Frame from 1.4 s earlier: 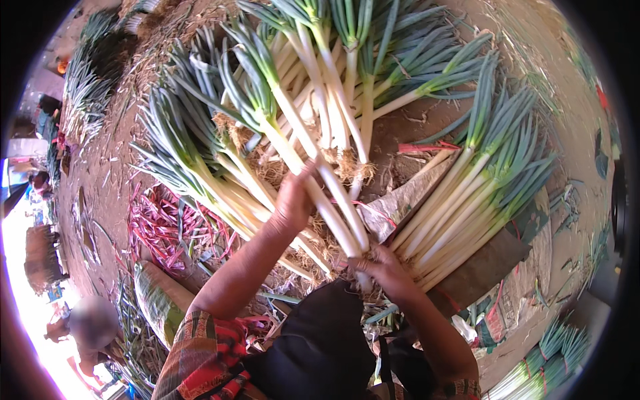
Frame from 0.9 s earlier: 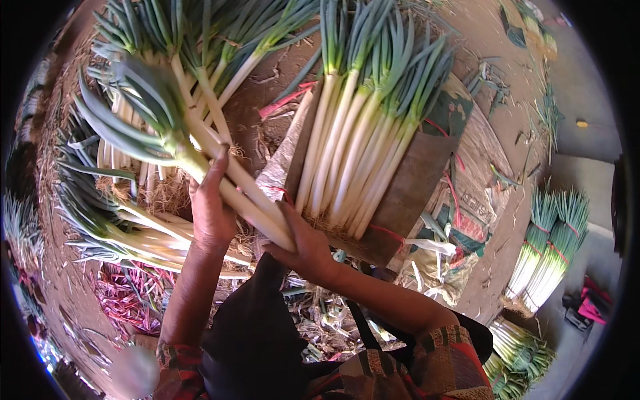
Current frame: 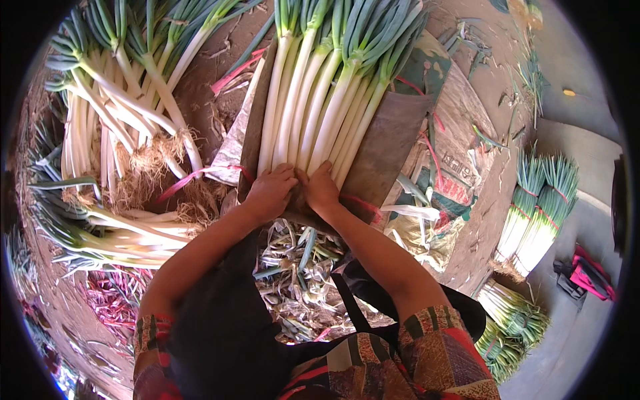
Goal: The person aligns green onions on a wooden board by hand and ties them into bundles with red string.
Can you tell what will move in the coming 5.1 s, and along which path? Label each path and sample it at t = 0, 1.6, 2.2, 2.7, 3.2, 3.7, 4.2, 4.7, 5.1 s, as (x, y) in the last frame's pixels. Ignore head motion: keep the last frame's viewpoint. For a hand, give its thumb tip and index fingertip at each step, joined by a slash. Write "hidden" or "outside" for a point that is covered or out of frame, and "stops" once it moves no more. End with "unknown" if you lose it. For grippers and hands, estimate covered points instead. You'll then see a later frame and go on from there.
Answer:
pair of green onions: (340, 80) (310, 59) stops
small bunch of green onions: (100, 86) (100, 86) (98, 87) (98, 86) (100, 111) (109, 124) (105, 132) (110, 135) (141, 116)
left hand: (288, 198)/(294, 183) (141, 138)/(131, 143) (172, 138)/(173, 131) (216, 165)/(195, 146) (144, 135)/(161, 131) (142, 166)/(134, 165) (137, 145)/(157, 148) (188, 279)/(182, 259) (172, 114)/(181, 111)
right hand: (298, 171)/(322, 170) (351, 87)/(364, 83) (148, 133)/(167, 118) (173, 137)/(194, 115) (205, 145)/(219, 136) (207, 197)/(209, 173) (214, 210)/(214, 198) (223, 176)/(223, 176) (272, 144)/(254, 160)

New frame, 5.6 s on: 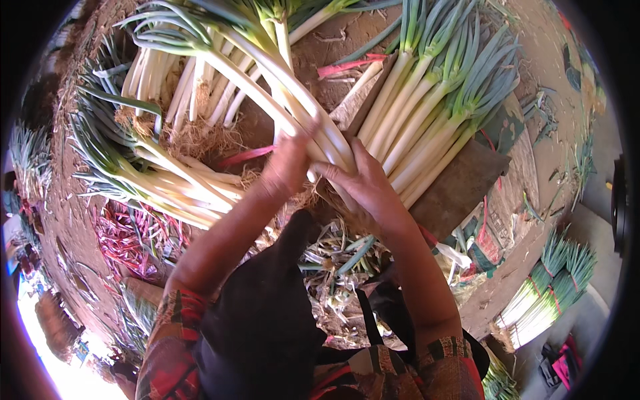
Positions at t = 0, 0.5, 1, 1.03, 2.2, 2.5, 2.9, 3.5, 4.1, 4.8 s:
small bunch of green onions: (250, 65) (258, 75) (479, 76) (475, 82) (442, 101) (433, 91) (436, 93) (446, 97) stops
pair of thick green onions: (278, 35) (278, 35) (278, 35) (278, 35) (278, 35) (278, 35) (278, 35) (269, 23) (244, 44) (77, 69)
red string: (250, 154) (250, 154) (250, 154) (250, 154) (250, 154) (250, 154) (250, 154) (250, 154) (293, 147) (346, 79)
left hand: (317, 115)/(321, 116) (292, 111)/(301, 107) (412, 142)/(402, 124) (398, 156)/(392, 139) (368, 215)/(376, 208) (373, 218)/(378, 212) (373, 194)/(377, 191) (293, 72)/(278, 65) (295, 79)/(274, 75) (135, 81)/(117, 83)
right hand: (328, 166)/(338, 149) (301, 210)/(333, 162) (418, 126)/(448, 125) (412, 136)/(440, 138) (405, 113)/(411, 102) (407, 114)/(411, 101) (414, 120)/(414, 109) (415, 119)/(415, 108) (330, 128)/(337, 107) (332, 61)/(348, 57)

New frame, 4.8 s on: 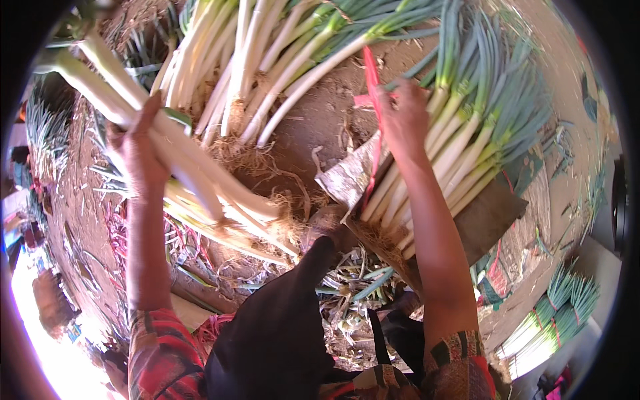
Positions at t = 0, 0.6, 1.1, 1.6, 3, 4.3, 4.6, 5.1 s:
pair of thick green onions: (98, 74) (230, 114) (270, 122) (525, 160) (507, 184) (489, 185) (489, 181) (489, 177)
red string: (378, 115) (369, 143) stops
left hand: (162, 97)/(141, 96) (288, 170)/(282, 165) (253, 93)/(262, 91) (396, 236)/(417, 223) (384, 234)/(411, 221) stops
right hand: (364, 94)/(379, 89) (287, 222)/(296, 204) (315, 253)/(339, 218) (475, 203)/(490, 203) (465, 221)/(492, 214) (428, 222)/(457, 221) (432, 231)/(464, 222) (433, 221)/(459, 213)

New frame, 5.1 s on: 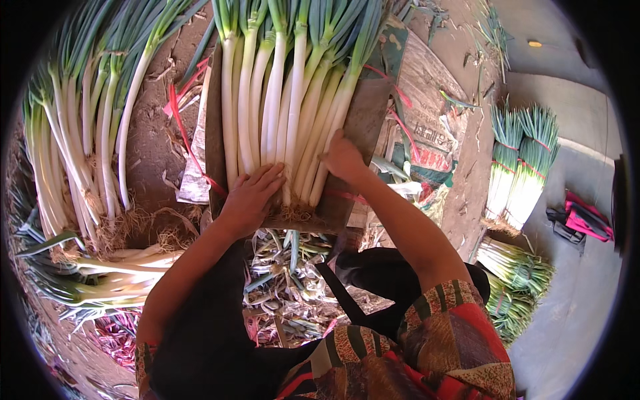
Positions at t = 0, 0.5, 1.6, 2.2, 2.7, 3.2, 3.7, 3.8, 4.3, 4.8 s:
single green onion: (112, 85) (112, 85) (109, 94) (171, 57) (332, 26) (347, 66) (326, 48) (331, 43) (323, 61) (323, 61)
left hand: (268, 201)/(284, 176) (267, 199)/(282, 177) (138, 165)/(117, 156) (173, 176)/(177, 165) (255, 142)/(252, 132) (284, 188)/(261, 161) (279, 193)/(259, 167) (279, 195)/(262, 168) (100, 168)/(76, 169) (91, 140)/(77, 154)
right hand: (318, 153)/(342, 129) (319, 122)/(346, 102) (244, 145)/(241, 140) (167, 207)/(176, 163) (312, 101)/(333, 55) (296, 151)/(315, 132) (285, 88)/(323, 69) (291, 94)/(325, 75) (317, 112)/(321, 103) (210, 165)/(206, 160)

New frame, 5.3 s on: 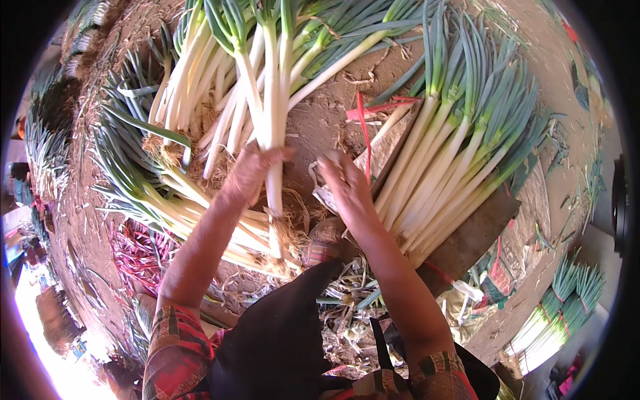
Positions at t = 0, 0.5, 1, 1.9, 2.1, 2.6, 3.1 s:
bunch of three green onions: (266, 62) (331, 106) (465, 128) (491, 163) (494, 163) (480, 170) (480, 167)
left hand: (291, 152)/(289, 147) (357, 232)/(357, 223) (430, 248)/(421, 228) (406, 258)/(416, 234) (420, 237)/(429, 217) (405, 261)/(423, 254) (401, 269)/(412, 265)
right hand: (323, 160)/(322, 164) (339, 110)/(330, 125) (457, 123)/(446, 114) (446, 213)/(461, 213) (441, 219)/(450, 224) (461, 184)/(478, 187) (465, 172)/(489, 180)

